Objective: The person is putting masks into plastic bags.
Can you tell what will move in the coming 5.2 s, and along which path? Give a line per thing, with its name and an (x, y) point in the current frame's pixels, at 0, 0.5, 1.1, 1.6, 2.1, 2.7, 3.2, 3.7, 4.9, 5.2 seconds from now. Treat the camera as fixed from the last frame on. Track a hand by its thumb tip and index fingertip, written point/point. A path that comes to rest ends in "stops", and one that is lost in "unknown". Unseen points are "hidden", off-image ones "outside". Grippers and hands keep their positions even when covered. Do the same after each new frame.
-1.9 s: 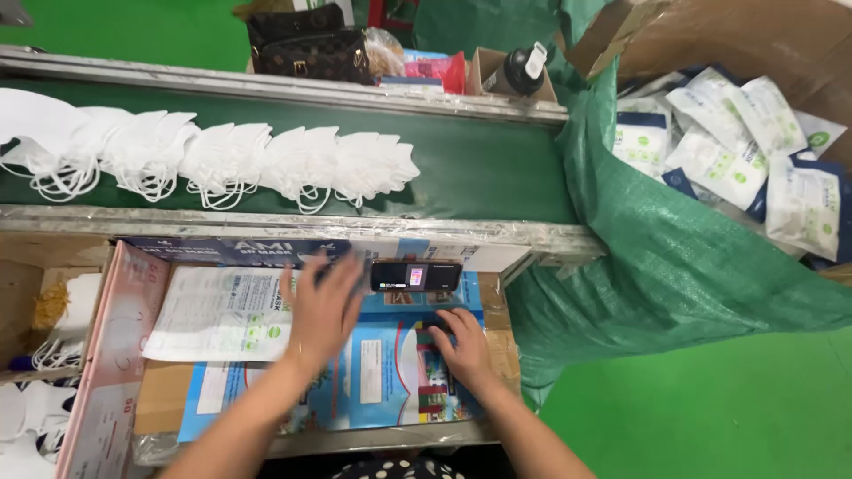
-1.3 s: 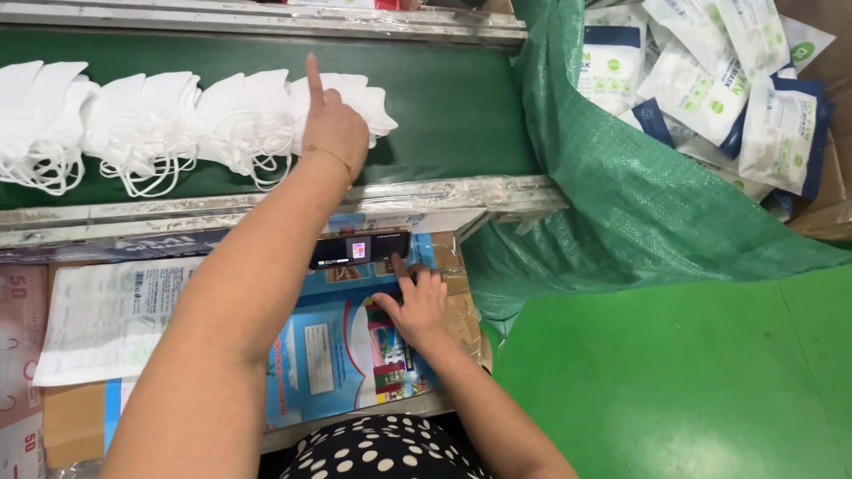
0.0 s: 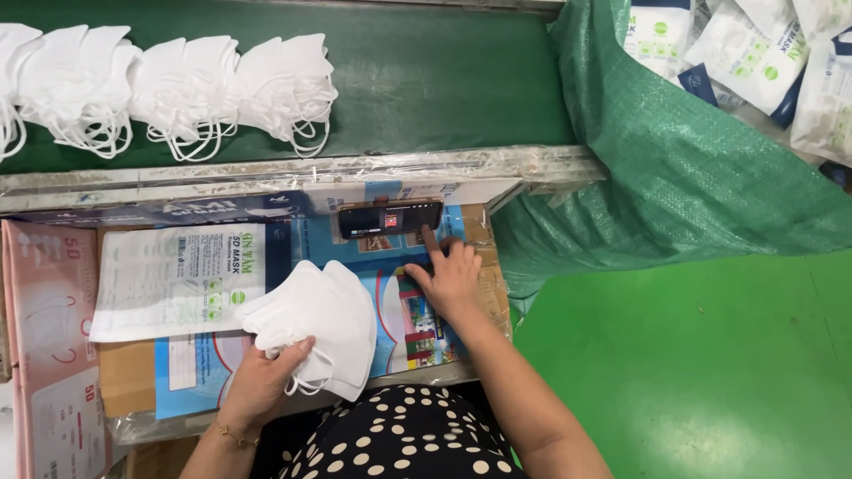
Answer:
stack of white masks: (317, 326) (342, 327) (346, 335) (343, 343) (343, 344) (338, 339) (341, 347) (354, 316) (378, 298) (345, 319)
white and navy plastic mask bag: (193, 281) (193, 281) (193, 281) (193, 281) (193, 281) (193, 281) (193, 281) (193, 281) (181, 287) (282, 289)
left hand: (308, 343)/(312, 323) (336, 347)/(342, 327) (343, 357)/(310, 285) (326, 362)/(335, 343) (324, 361)/(333, 340) (321, 362)/(329, 340) (322, 364)/(331, 345) (334, 333)/(334, 292) (272, 270)/(257, 266) (341, 312)/(331, 310)
right hand: (407, 267)/(428, 226) (378, 337)/(373, 296) (380, 347)/(369, 314) (372, 273)/(385, 224) (371, 289)/(380, 245) (375, 302)/(379, 259) (369, 280)/(377, 233) (375, 337)/(365, 310) (401, 325)/(384, 301) (362, 319)/(363, 302)

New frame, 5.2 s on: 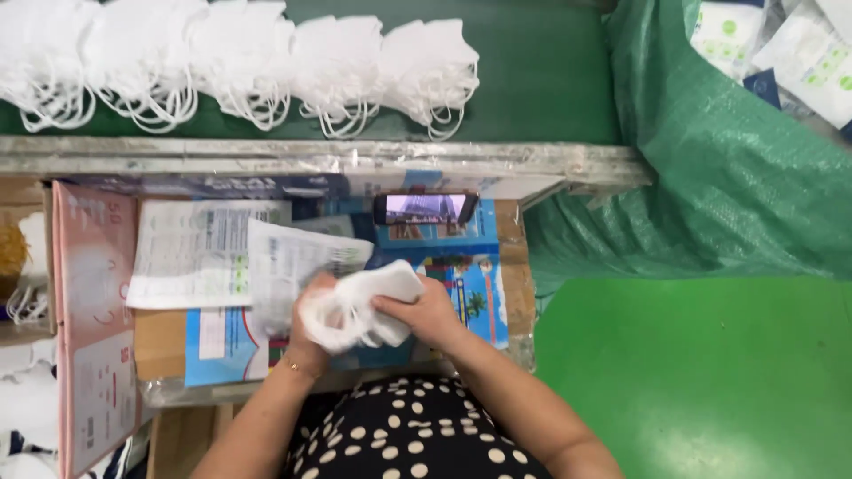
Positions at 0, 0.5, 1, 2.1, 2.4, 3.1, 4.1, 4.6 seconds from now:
stack of white masks: (429, 69) (429, 69) (429, 69) (451, 68) (475, 246) (596, 332) (403, 283) (357, 318)
white and navy plastic mask bag: (304, 273) (351, 326) (362, 305) outside outside hidden hidden hidden
white and navy plastic mask bag: hidden (294, 259) (294, 259) (294, 259) (294, 259) (295, 278) (315, 287) (346, 323)
left hand: (357, 297)/(346, 294) (357, 287)/(349, 258) (338, 252)/(333, 259) (414, 90)/(409, 70) (430, 261)/(416, 189) (355, 313)/(346, 263) (377, 302)/(368, 301) (349, 273)/(349, 273)
right hand: (377, 305)/(380, 287) (381, 332)/(372, 316) (400, 326)/(390, 302) (501, 277)/(497, 257) (475, 269)/(474, 247) (471, 289)/(468, 278) (390, 299)/(390, 282) (400, 332)/(388, 320)

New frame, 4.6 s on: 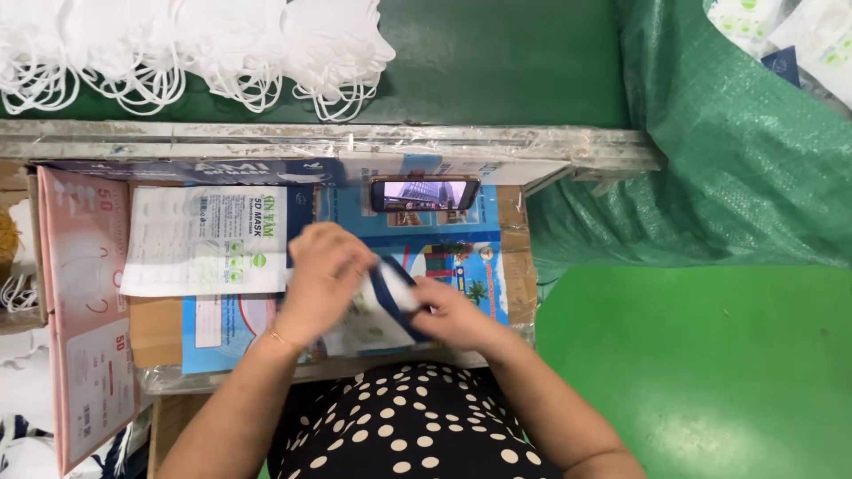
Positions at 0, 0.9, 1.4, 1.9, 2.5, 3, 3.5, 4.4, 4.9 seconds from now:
stack of white masks: (334, 51) (334, 51) (334, 51) (334, 51) (334, 51) (497, 57) (387, 235) (402, 256) (408, 280)
white and navy plastic mask bag: (366, 310) (416, 336) outside outside outside outside hidden hidden hidden
left hand: (366, 261)/(366, 261) (389, 291)/(389, 283) (418, 226)/(413, 184) (448, 286)/(447, 263) (435, 150)/(438, 119) (467, 83)/(471, 61) (371, 231)/(382, 222) (383, 291)/(385, 219) (363, 277)/(376, 230)
right hand: (413, 322)/(402, 310) (419, 314)/(423, 311) (627, 309)/(561, 250) outside/(370, 347) (440, 311)/(441, 261) (437, 299)/(438, 276) (471, 255)/(447, 228) (398, 289)/(422, 228) (427, 295)/(421, 279)

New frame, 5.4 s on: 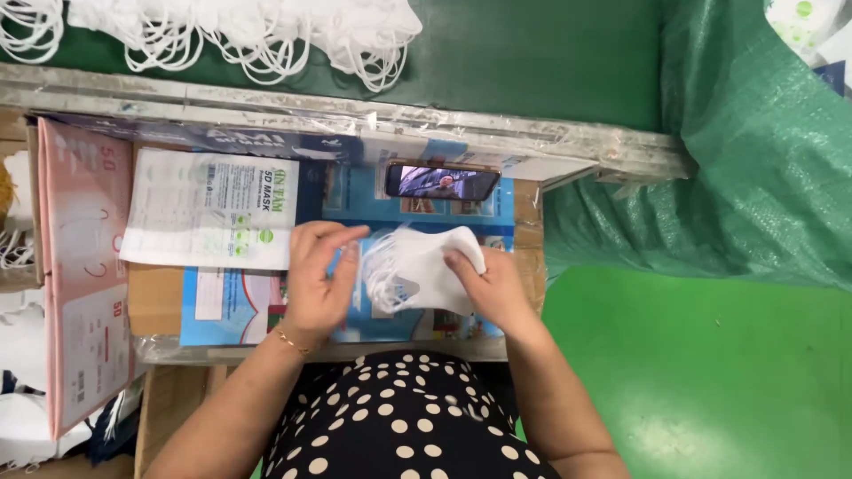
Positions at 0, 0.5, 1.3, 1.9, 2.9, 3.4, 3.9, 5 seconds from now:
stack of white masks: (426, 269) (435, 273) (437, 269) (416, 249) (404, 289) (392, 272) (415, 275) hidden
white and navy plastic mask bag: (221, 210) (221, 210) (221, 210) (221, 210) (247, 236) (328, 236) (390, 300) (376, 314)
left hand: (353, 256)/(358, 236) (403, 282)/(396, 265) (352, 264)/(366, 252) (301, 248)/(295, 242) (330, 232)/(329, 228) (375, 256)/(363, 257) (388, 259)/(385, 243) (390, 293)/(385, 284)
right hand: (450, 263)/(450, 267) (452, 265)/(444, 271) (472, 248)/(453, 246) (441, 272)/(438, 251) (433, 304)/(414, 284) (401, 270)/(406, 252) (410, 299)/(404, 282) (403, 296)/(401, 280)

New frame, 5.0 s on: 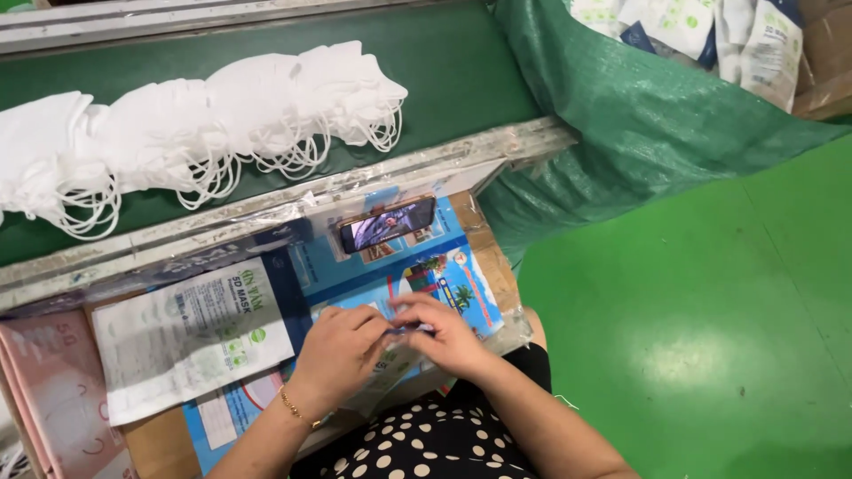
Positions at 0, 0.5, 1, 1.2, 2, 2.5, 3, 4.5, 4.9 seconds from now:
stack of white masks: (355, 90) (355, 90) (355, 90) (361, 104) (410, 303) (448, 336) (426, 316) hidden hidden
white and navy plastic mask bag: (386, 362) (427, 371) (740, 45) (780, 15) hidden hidden hidden hidden hidden
white and navy plastic mask bag: (200, 335) (200, 335) (200, 335) (200, 335) (200, 335) (200, 335) (240, 347) (435, 354) (438, 357)
left hand: (391, 338)/(384, 332) (417, 361)/(415, 352) (408, 192)/(376, 142) (365, 124)/(341, 90) (401, 346)/(392, 276) (336, 322)/(323, 296) (301, 308)/(290, 309) (410, 328)/(403, 315) (414, 331)/(413, 325)
right hand: (403, 337)/(395, 324) (443, 357)/(440, 354) (607, 250)/(588, 226) (500, 308)/(490, 298) (413, 331)/(414, 273) (464, 350)/(447, 339) (449, 332)/(427, 318) (434, 345)/(427, 325) (450, 329)/(442, 323)

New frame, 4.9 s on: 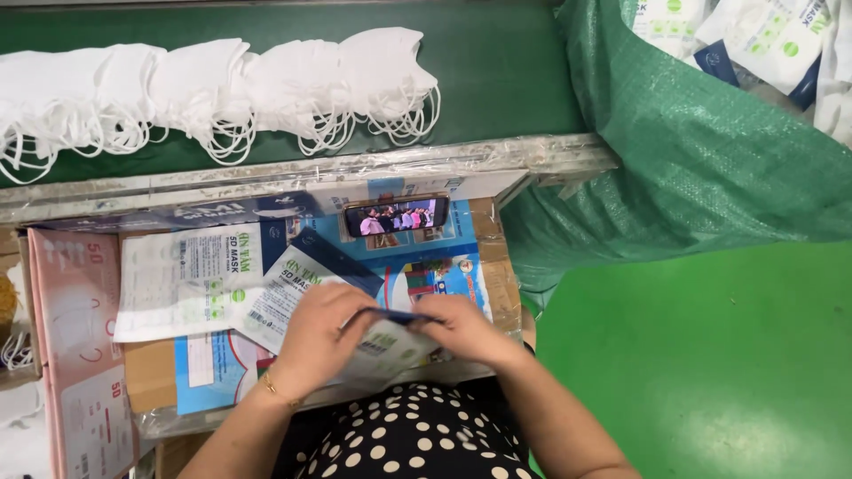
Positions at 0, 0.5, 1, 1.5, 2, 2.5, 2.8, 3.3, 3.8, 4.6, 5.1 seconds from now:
stack of white masks: (389, 79) (386, 71) (431, 300) (422, 301) (414, 298) (414, 295) (596, 354) (405, 302) (388, 318) (376, 352) hidden
white and navy plastic mask bag: (382, 349) outside hidden hidden hidden hidden hidden hidden hidden hidden hidden
white and navy plastic mask bag: (300, 290) (300, 290) (300, 290) (300, 290) (300, 290) (300, 290) (277, 292) (275, 278) (319, 288) (352, 351) (374, 353)
left hand: (371, 317)/(371, 310) (398, 99)/(380, 69) (398, 330)/(391, 264) (398, 320)/(410, 263) (406, 318)/(411, 260) (368, 285)/(360, 252) (329, 304)/(340, 274) (332, 292)/(329, 273) (362, 316)/(352, 317) (377, 319)/(377, 315) (381, 326)/(377, 316)
right hand: (422, 324)/(417, 316) (517, 272)/(509, 253) (450, 316)/(452, 281) (421, 312)/(424, 279) (414, 327)/(435, 273) (432, 307)/(418, 278) (458, 304)/(453, 297) (432, 320)/(416, 295) (396, 319)/(394, 299) (392, 358)/(383, 344) (401, 321)/(394, 312)

